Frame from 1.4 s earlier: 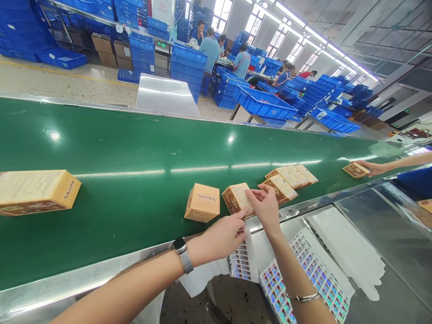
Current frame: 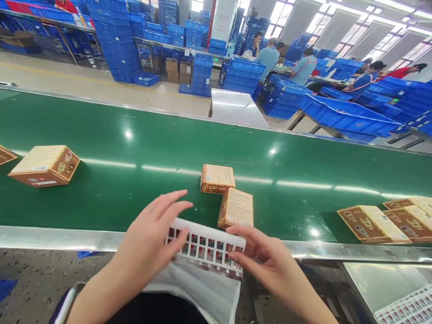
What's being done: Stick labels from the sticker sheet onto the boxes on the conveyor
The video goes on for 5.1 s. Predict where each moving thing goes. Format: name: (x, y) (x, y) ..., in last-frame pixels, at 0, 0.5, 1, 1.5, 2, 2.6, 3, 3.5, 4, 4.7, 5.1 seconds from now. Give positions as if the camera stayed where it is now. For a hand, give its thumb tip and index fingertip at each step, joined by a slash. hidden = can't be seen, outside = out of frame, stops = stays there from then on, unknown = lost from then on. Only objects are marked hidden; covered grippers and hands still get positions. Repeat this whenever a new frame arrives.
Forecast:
white sticker sheet: (205, 249) (225, 268) (235, 255) (218, 247) (230, 243) (228, 277) (215, 255) (225, 252) (217, 265) (213, 251) (240, 267)
brown and cream box: (236, 209) (236, 209) (236, 209) (293, 201) (296, 203) (341, 214) stops
brown and cream box: (217, 178) (217, 178) (217, 178) (217, 178) (217, 178) (244, 184) (219, 207) (219, 207) (243, 209) (249, 208) (270, 213)
left hand: (190, 230)/(197, 217) (234, 250)/(226, 263) (236, 237)/(231, 251) (267, 258)/(259, 257) (274, 255)/(271, 257) (224, 270)/(231, 268) (211, 242)/(209, 257) (225, 240)/(223, 255) (232, 255)/(228, 260) (235, 250)/(236, 257) (239, 254)/(237, 264)
right hand: (230, 253)/(224, 239) (251, 254)/(243, 257) (271, 253)/(262, 252) (292, 206)/(288, 207) (299, 204)/(310, 207) (241, 201)/(243, 164) (235, 232)/(228, 223) (249, 244)/(235, 246) (256, 200)/(253, 200) (260, 197)/(271, 197) (285, 192)/(286, 193)

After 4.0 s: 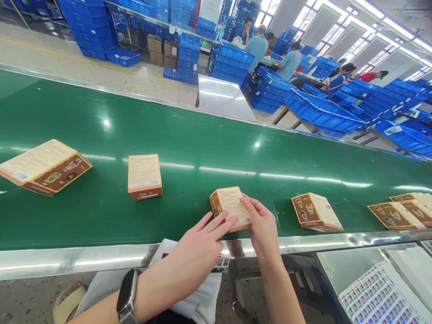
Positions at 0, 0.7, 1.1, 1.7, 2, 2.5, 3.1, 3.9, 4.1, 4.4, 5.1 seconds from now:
white sticker sheet: (203, 265) (198, 251) (226, 266) (177, 265) (171, 279) (211, 266) (216, 260) (197, 257) (192, 258) (190, 268) (216, 273)
brown and cream box: (229, 208) (235, 206) (254, 209) (303, 221) stops
brown and cream box: (144, 176) (144, 176) (144, 176) (188, 205) (189, 208) (213, 205) (217, 207) (242, 209) stops
brown and cream box: (46, 167) (46, 167) (46, 167) (46, 167) (46, 167) (46, 167) (46, 167) (46, 167) (46, 167) (46, 167) (207, 212)
left hand: (218, 253)/(213, 259) (221, 248)/(221, 255) (224, 254)/(222, 264) (171, 256)/(173, 267) (180, 258)/(178, 276) (208, 261)/(205, 267) (214, 255)/(207, 261) (191, 249)/(182, 266) (192, 248)/(183, 266) (187, 258)/(183, 270) (208, 269)/(200, 271)
right hand: (242, 197)/(239, 197) (245, 195)/(255, 193) (269, 188)/(269, 189) (194, 218)/(199, 197) (195, 256)/(182, 258) (234, 193)/(231, 195) (227, 194)/(230, 197) (213, 244)/(205, 230) (208, 243)/(201, 246) (215, 204)/(218, 200) (229, 197)/(226, 198)

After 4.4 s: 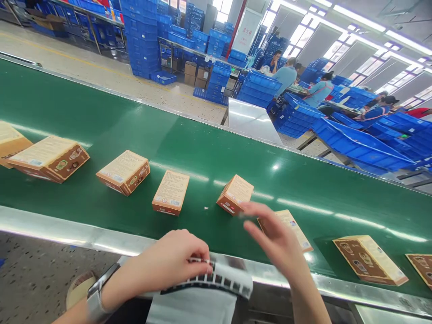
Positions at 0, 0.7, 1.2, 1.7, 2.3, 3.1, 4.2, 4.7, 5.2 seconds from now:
white sticker sheet: (213, 281) (234, 295) (243, 303) (258, 300) (236, 279) (246, 279) (230, 274) (223, 277) (246, 292)
brown and cream box: (235, 194) (237, 227) (245, 228) (264, 231) (417, 265) stops
brown and cream box: (171, 192) (171, 192) (171, 192) (171, 192) (171, 192) (260, 213) (370, 240) stops
brown and cream box: (124, 172) (124, 172) (124, 172) (124, 172) (124, 172) (124, 172) (236, 207) (242, 226) (254, 227)
left hand: (210, 269)/(205, 281) (226, 288)/(217, 289) (234, 292)/(226, 288) (251, 291)/(240, 288) (233, 271)/(227, 282) (239, 262)/(235, 268) (215, 271)/(211, 271) (224, 264)/(220, 275) (233, 283)/(228, 288)
right hand: (243, 220)/(245, 217) (255, 216)/(249, 216) (259, 222)/(257, 226) (283, 216)/(288, 217) (250, 265)/(242, 266) (272, 205)/(268, 208) (231, 205)/(234, 189) (240, 261)/(231, 262) (272, 221)/(264, 219)

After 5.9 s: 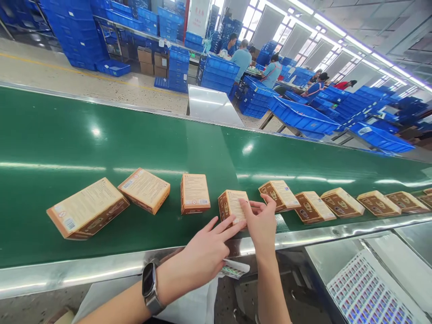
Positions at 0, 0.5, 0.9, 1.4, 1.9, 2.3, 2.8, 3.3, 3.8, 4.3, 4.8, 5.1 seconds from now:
white sticker sheet: (229, 269) (216, 273) (215, 268) (204, 271) (224, 276) (229, 269) (237, 269) (209, 256) (206, 263) (194, 268) (192, 266) (191, 263)
brown and cream box: (234, 207) (333, 210) stops
brown and cream box: (195, 193) (209, 192) (207, 216) (207, 216) (234, 210) (243, 209) (254, 207) (296, 218) stops
brown and cream box: (144, 190) (144, 190) (144, 190) (144, 190) (144, 190) (144, 190) (144, 190) (235, 188) (226, 197) (225, 198) (172, 219) (172, 219)
brown and cream box: (88, 209) (88, 209) (88, 209) (88, 209) (88, 209) (88, 209) (88, 209) (210, 199) (196, 201) (205, 210) (138, 217) (138, 217)
left hand: (224, 260)/(220, 265) (203, 265)/(201, 263) (195, 256)/(193, 263) (209, 257)/(209, 262) (213, 265)/(214, 269) (223, 257)/(220, 262) (237, 257)/(233, 258) (195, 236)/(196, 248) (192, 247)/(193, 257) (178, 255)/(179, 263) (177, 265)/(174, 275) (189, 254)/(191, 259)
right hand: (243, 197)/(255, 195) (214, 189)/(220, 170) (219, 211)/(217, 194) (227, 255)/(212, 258) (248, 192)/(247, 190) (254, 199)/(252, 202) (261, 199)/(269, 202) (234, 203)/(238, 172) (239, 196)/(226, 168) (225, 212)/(225, 169) (197, 211)/(193, 190) (203, 247)/(187, 239)

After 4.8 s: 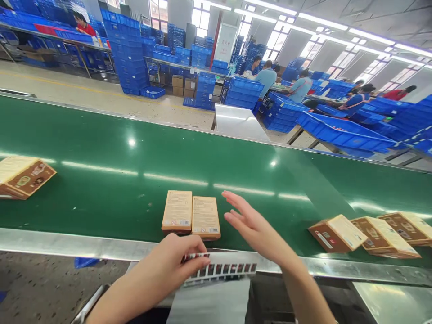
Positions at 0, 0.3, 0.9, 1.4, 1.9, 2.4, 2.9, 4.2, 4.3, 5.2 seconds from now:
white sticker sheet: (219, 268) (220, 264) (230, 264) (247, 282) (258, 285) (268, 282) (252, 264) (282, 286) (287, 286) (226, 261)
brown and cream box: (206, 217) (206, 217) (206, 217) (247, 218) (258, 219) (322, 219) stops
brown and cream box: (178, 211) (178, 211) (178, 211) (178, 211) (178, 211) (178, 211) (178, 211) (290, 221) (292, 220) (303, 225)
left hand: (206, 263)/(202, 273) (218, 254)/(219, 262) (224, 254)/(213, 274) (230, 274)/(231, 290) (245, 275)/(243, 290) (241, 262)/(224, 277) (241, 249)/(228, 268) (284, 262)/(270, 274) (286, 262)/(272, 273) (223, 254)/(213, 270)
right hand: (225, 217)/(221, 197) (231, 251)/(217, 240) (247, 261)/(235, 261) (255, 212)/(254, 220) (262, 213)/(270, 217) (278, 226)/(271, 220) (268, 258)/(257, 258) (292, 212)/(307, 218) (297, 211)/(312, 216) (229, 244)/(220, 242)

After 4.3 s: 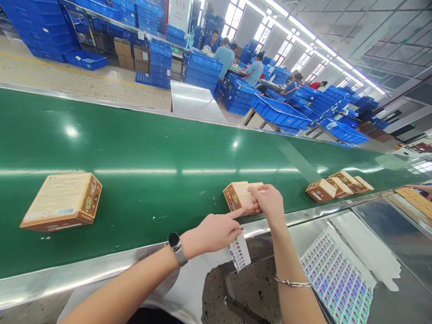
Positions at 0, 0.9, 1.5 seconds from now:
white sticker sheet: (239, 252) (183, 252) (169, 259)
brown and cream box: (62, 201) (62, 201) (149, 196)
left hand: (238, 232)/(228, 245) (181, 245)/(172, 264) (147, 256)/(153, 266)
right hand: (247, 187)/(257, 189) (186, 235)/(176, 235) (176, 187)/(175, 189)

